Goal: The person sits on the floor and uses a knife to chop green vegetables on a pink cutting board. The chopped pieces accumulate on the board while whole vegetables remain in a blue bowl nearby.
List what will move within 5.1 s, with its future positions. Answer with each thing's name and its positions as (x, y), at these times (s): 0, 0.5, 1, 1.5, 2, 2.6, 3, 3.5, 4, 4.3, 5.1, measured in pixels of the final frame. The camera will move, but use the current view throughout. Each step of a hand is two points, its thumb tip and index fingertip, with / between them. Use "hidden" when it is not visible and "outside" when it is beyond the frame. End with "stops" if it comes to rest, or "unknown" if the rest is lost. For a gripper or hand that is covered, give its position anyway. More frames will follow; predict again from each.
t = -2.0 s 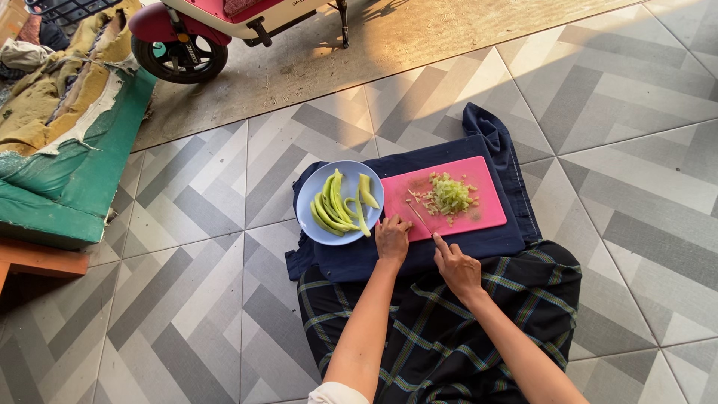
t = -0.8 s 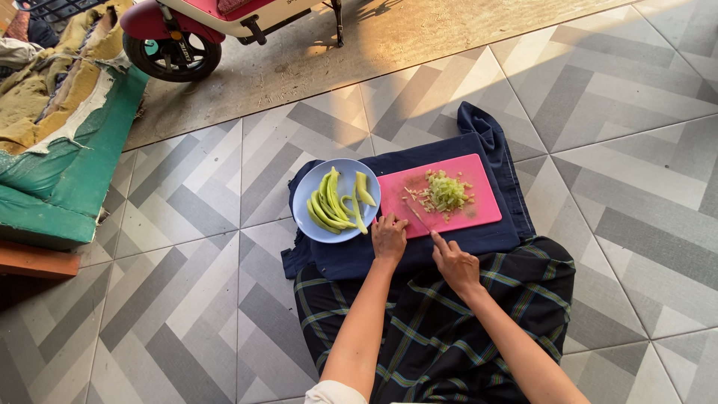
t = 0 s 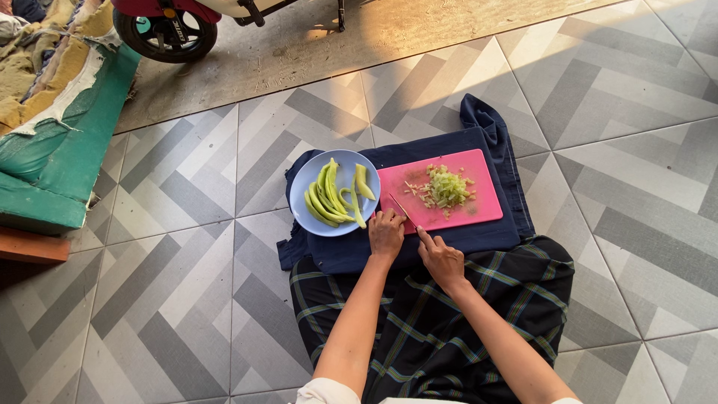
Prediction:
small kitchen knife: (405, 213) (411, 216) (411, 210) (408, 207) (417, 209) (404, 203) (416, 214) (403, 203) (410, 212) (422, 208) (406, 207)
right hand: (421, 244)/(420, 226) (427, 245)/(425, 228) (425, 242)/(425, 224) (423, 237)/(422, 221) (432, 243)/(432, 224) (418, 233)/(418, 215) (431, 244)/(431, 226) (417, 233)/(417, 215) (424, 241)/(423, 224) (435, 240)/(436, 223) (420, 238)/(420, 221)

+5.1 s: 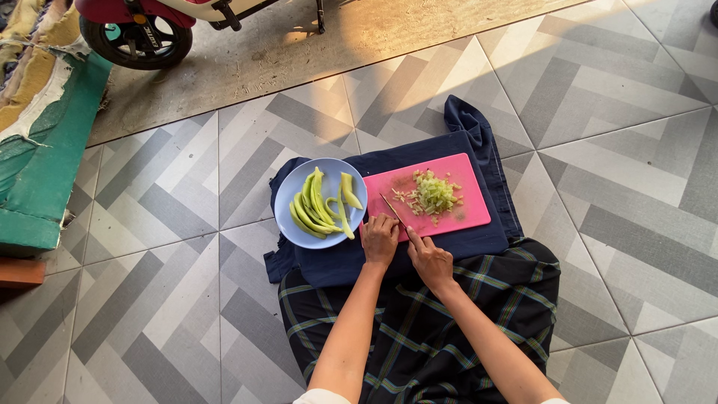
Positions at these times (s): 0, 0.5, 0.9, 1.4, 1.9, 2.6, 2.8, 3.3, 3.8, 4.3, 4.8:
small kitchen knife: (396, 213) (412, 221) (396, 214) (399, 217) (398, 216) (398, 220) (403, 218) (391, 211) (395, 217) (407, 217) (393, 215)
right hand: (410, 244)/(410, 227) (427, 254)/(427, 236) (412, 245)/(411, 227) (415, 248)/(414, 232) (414, 247)/(413, 230) (415, 250)/(413, 233) (421, 251)/(420, 232) (407, 242)/(405, 224) (411, 248)/(410, 231) (421, 247)/(421, 229) (407, 245)/(407, 227)

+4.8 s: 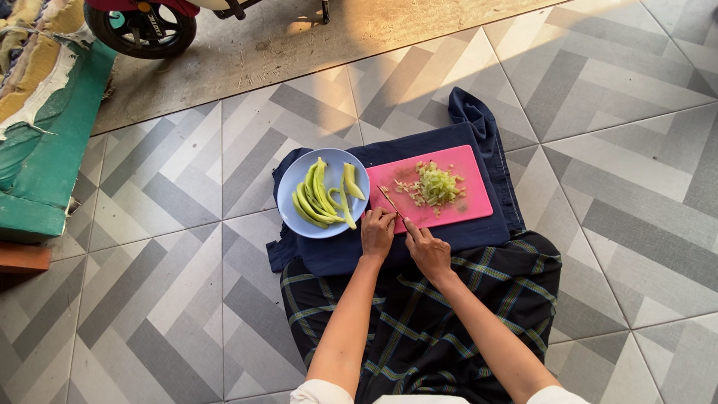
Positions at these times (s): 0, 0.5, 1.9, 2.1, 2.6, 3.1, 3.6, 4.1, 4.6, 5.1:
small kitchen knife: (394, 206) (409, 209) (401, 208) (409, 205) (392, 197) (399, 206) (401, 203) (397, 203) (408, 205) (394, 201)
right hand: (408, 236)/(407, 219) (423, 241)/(423, 223) (416, 238)/(415, 222) (423, 238)/(424, 219) (408, 228)/(407, 210) (416, 239)/(415, 221) (414, 233)/(415, 216) (409, 232)/(410, 215) (421, 236)/(422, 219) (407, 230)/(407, 213)

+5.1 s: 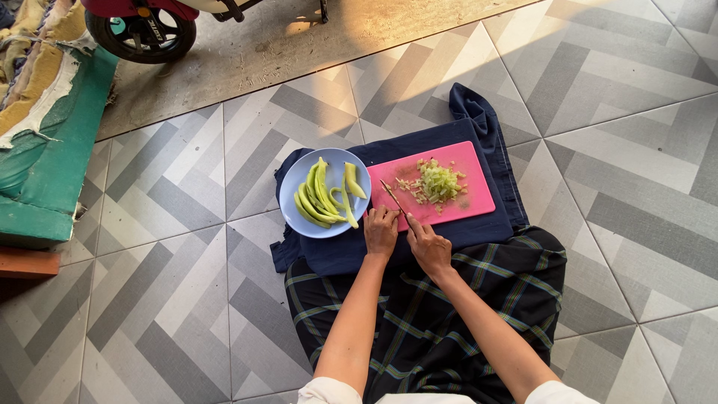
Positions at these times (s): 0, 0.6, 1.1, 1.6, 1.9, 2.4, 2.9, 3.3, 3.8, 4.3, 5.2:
small kitchen knife: (396, 202) (399, 209) (402, 207) (396, 203) (398, 206) (406, 203) (399, 198) (406, 207) (410, 210) (400, 199) (405, 207)
right hand: (409, 231)/(409, 214) (415, 241)/(413, 223) (415, 238)/(415, 220) (408, 232)/(408, 215) (410, 236)/(410, 219) (420, 235)/(420, 217) (414, 228)/(412, 210) (420, 237)/(419, 219) (424, 242)/(424, 224) (410, 229)/(411, 212) (416, 239)/(417, 223)

